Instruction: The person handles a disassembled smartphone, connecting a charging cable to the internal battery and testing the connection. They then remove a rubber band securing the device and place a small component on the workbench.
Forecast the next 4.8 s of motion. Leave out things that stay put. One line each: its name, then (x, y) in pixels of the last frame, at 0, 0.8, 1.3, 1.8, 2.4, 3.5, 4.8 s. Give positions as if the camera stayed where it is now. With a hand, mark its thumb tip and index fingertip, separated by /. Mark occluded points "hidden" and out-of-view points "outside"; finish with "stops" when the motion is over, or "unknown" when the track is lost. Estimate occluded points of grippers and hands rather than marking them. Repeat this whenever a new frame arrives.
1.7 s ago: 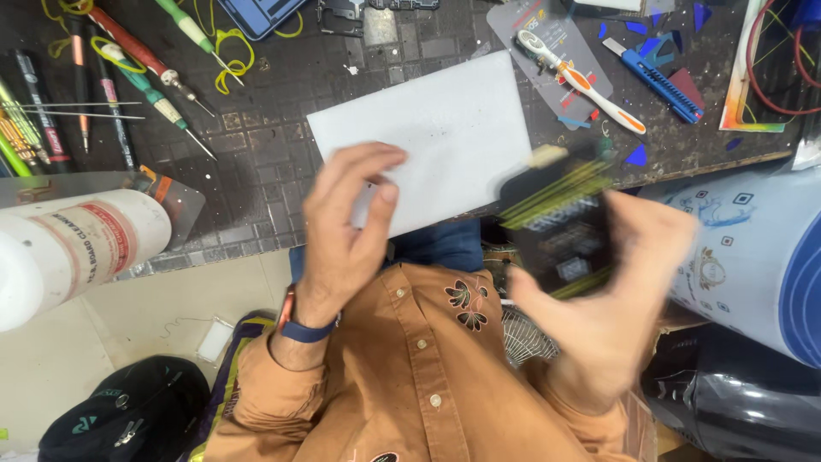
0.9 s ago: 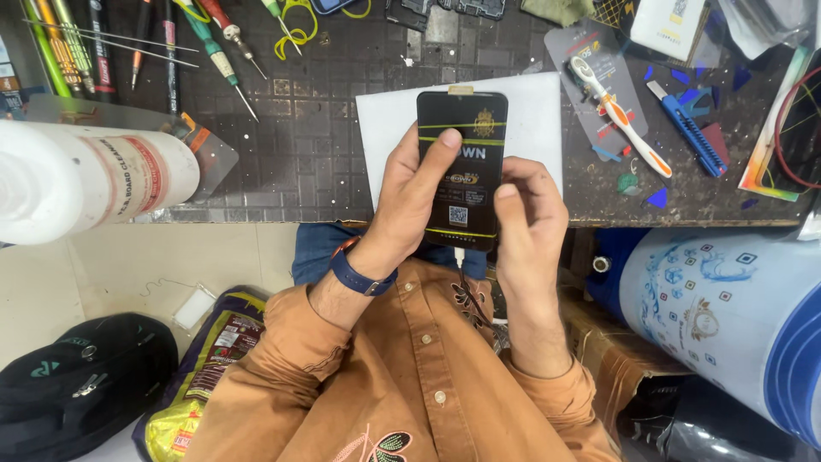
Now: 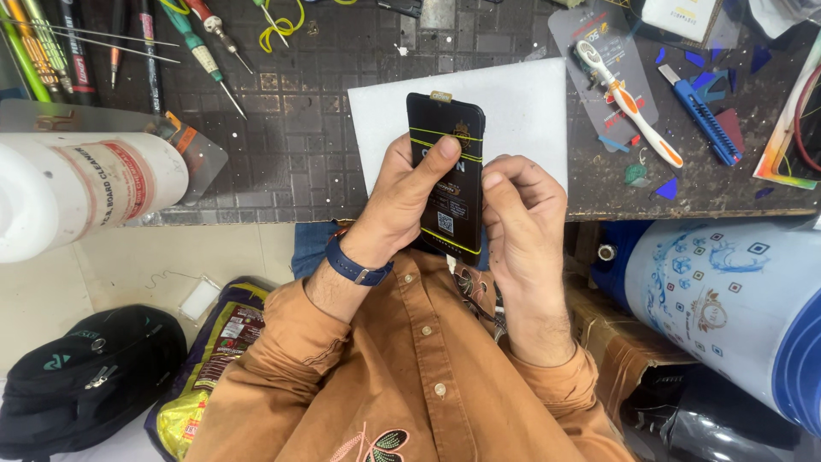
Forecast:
left hand: (449, 143)/(464, 153) (445, 154)/(458, 157) (446, 154)/(459, 154) (446, 148)/(464, 149) (447, 146)/(465, 149) (458, 153)/(474, 159) (466, 155)/(478, 157)
right hand: (491, 175)/(488, 178) (484, 179)/(480, 186) (484, 178)/(481, 189) (493, 167)/(485, 179) (495, 165)/(487, 179) (500, 175)/(494, 184) (502, 177)/(501, 190)

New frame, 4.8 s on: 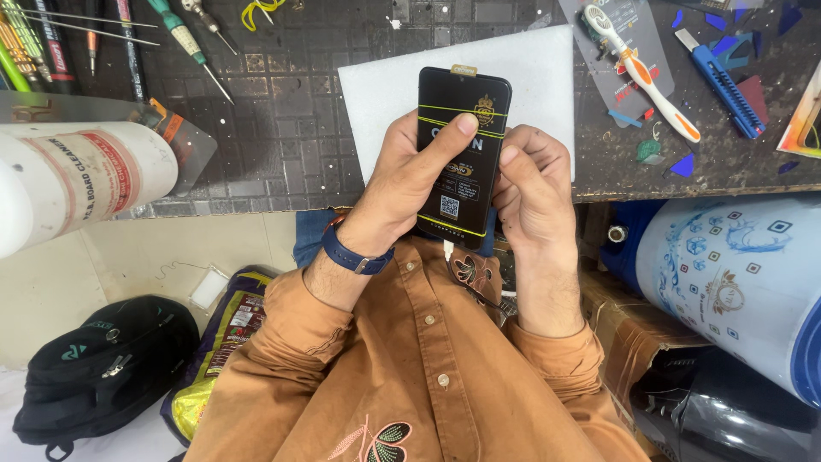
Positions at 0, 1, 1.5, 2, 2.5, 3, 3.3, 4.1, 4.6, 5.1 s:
black smartphone with yellow rubber bands: (458, 158) (458, 167) (456, 165) (455, 165) (455, 166) (455, 166) (454, 166) (453, 167) (446, 177) (440, 190)
dark charging cable with white plug: (449, 263) (454, 263) (451, 264) (450, 263) (449, 264) (448, 264) (449, 265) (446, 267) (437, 282) (427, 292)
left hand: (466, 122)/(480, 126) (466, 131)/(477, 138) (462, 132)/(473, 138) (461, 131)/(472, 138) (460, 132)/(472, 137) (460, 133)/(472, 140) (461, 133)/(472, 139) (458, 134)/(470, 141) (453, 141)/(468, 143) (447, 154)/(464, 155)
right hand: (507, 147)/(506, 162) (499, 164)/(499, 176) (496, 163)/(495, 174) (494, 163)/(497, 174) (495, 165)/(495, 177) (495, 165)/(496, 179) (494, 165)/(495, 180) (493, 164)/(495, 178) (490, 168)/(490, 181) (487, 179)/(484, 189)

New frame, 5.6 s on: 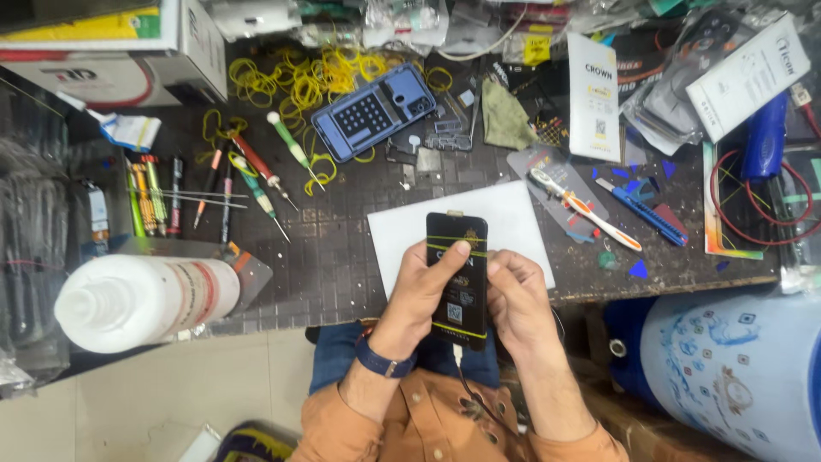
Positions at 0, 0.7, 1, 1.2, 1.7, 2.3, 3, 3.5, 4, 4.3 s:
black smartphone with yellow rubber bands: (457, 280) (457, 308) (457, 311) (457, 311) (455, 311) (453, 294) (450, 290) stops
dark charging cable with white plug: (460, 373) (458, 400) (458, 405) (458, 407) (457, 406) (452, 382) (449, 374) stops
left hand: (464, 245)/(474, 249) (462, 276)/(473, 277) (462, 278)/(473, 279) (462, 279)/(472, 283) (461, 278)/(471, 283) (457, 262)/(469, 265) (455, 256)/(467, 259) stops
right hand: (491, 263)/(491, 276) (491, 287)/(491, 296) (490, 287)/(489, 297) (491, 291)/(489, 301) (490, 289)/(488, 299) (486, 277)/(488, 290) stops

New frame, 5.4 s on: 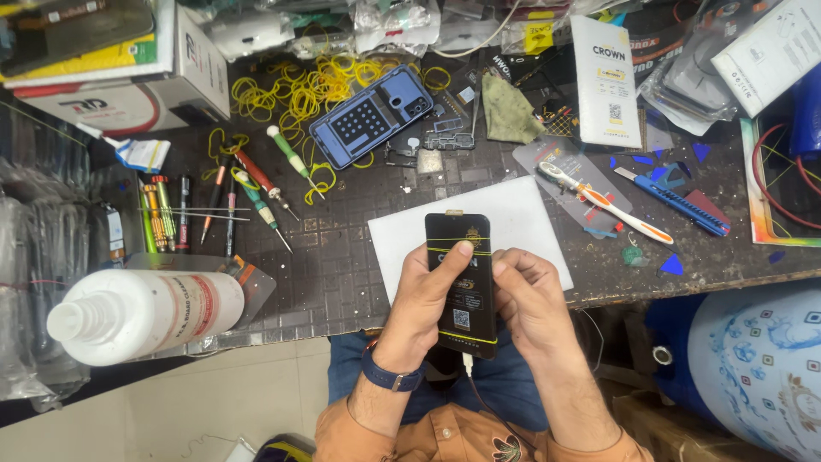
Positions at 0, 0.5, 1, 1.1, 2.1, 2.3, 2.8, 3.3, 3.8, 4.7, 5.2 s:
black smartphone with yellow rubber bands: (460, 285) (531, 285) (543, 275) (537, 275) (425, 294) (422, 295) (435, 300) (423, 296) stops
dark charging cable with white plug: (471, 381) (568, 379) (584, 361) (576, 362) (452, 401) (448, 407) (467, 413) (480, 370) (487, 376) stops
left hand: (464, 245)/(475, 253) (527, 245)/(528, 250) (530, 237)/(533, 246) (523, 237)/(526, 245) (405, 259)/(427, 257) (396, 264)/(423, 263) (401, 267)/(431, 265) (391, 273)/(433, 259) (380, 282)/(422, 245) stops
right hand: (498, 262)/(500, 278) (560, 265)/(563, 277) (569, 255)/(573, 267) (564, 256)/(568, 268) (468, 265)/(467, 281) (465, 271)/(463, 283) (477, 276)/(470, 287) (479, 373)/(504, 339) (470, 367)/(487, 358) stops

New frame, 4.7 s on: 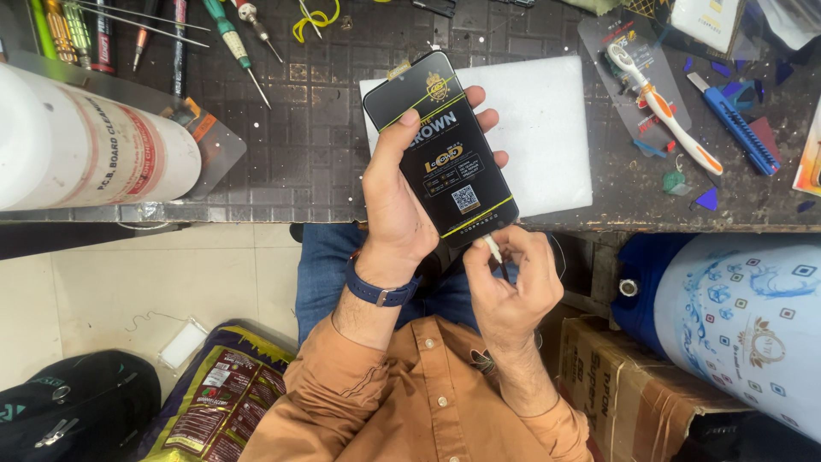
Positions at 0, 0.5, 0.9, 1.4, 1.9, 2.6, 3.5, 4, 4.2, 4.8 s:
black smartphone with yellow rubber bands: (441, 151) (438, 146) (436, 148) (443, 153) (445, 152) (450, 149) (453, 159) (458, 171) (460, 174) (456, 179)
dark charging cable with white plug: (498, 254) (494, 252) (491, 254) (484, 256) (478, 270) (479, 265) (486, 279) (493, 296) (494, 300) (487, 305)
left hand: (406, 115)/(457, 83) (403, 111)/(453, 82) (400, 105)/(469, 103) (410, 106)/(480, 112) (412, 102)/(485, 107) (422, 97)/(490, 104) (429, 110)/(498, 123) (432, 121)/(495, 127) (432, 124)/(498, 130) (433, 126)/(500, 139)
right hand: (483, 238)/(498, 234) (478, 238)/(498, 231) (474, 241)/(492, 238) (470, 247)/(491, 244) (442, 331)/(447, 333) (398, 297)/(400, 287) (398, 304)/(400, 294) (404, 313)/(404, 307) (407, 317)/(405, 310) (399, 320)/(401, 316)

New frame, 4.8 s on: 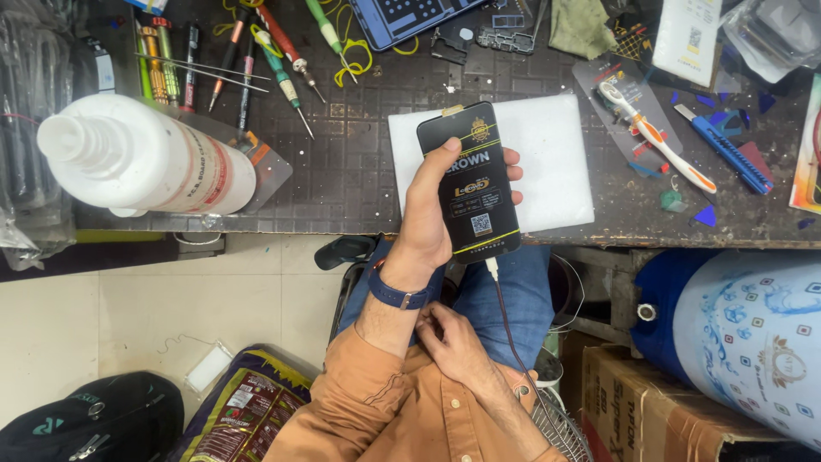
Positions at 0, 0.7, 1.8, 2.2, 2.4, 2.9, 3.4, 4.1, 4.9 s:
black smartphone with yellow rubber bands: (470, 184) (475, 156) (467, 152) (468, 152) (468, 152) (467, 148) (473, 143) (470, 148) (465, 148)
dark charging cable with white plug: (499, 291) (500, 252) (487, 242) (487, 242) (486, 244) (482, 238) (487, 229) (488, 235) (494, 238)
left hand: (450, 139)/(506, 150) (456, 118)/(509, 127) (454, 112)/(503, 120) (455, 115)/(502, 119) (456, 115)/(503, 122) (454, 111)/(500, 113) (460, 107)/(506, 111) (456, 111)/(504, 114) (446, 115)/(500, 119)
right hand: (421, 323)/(423, 321) (425, 296)/(432, 292) (418, 291)/(423, 280) (416, 293)/(419, 284) (413, 297)/(416, 287) (410, 293)/(415, 282) (417, 284)/(422, 272) (418, 285)/(420, 273) (478, 296)/(497, 286)

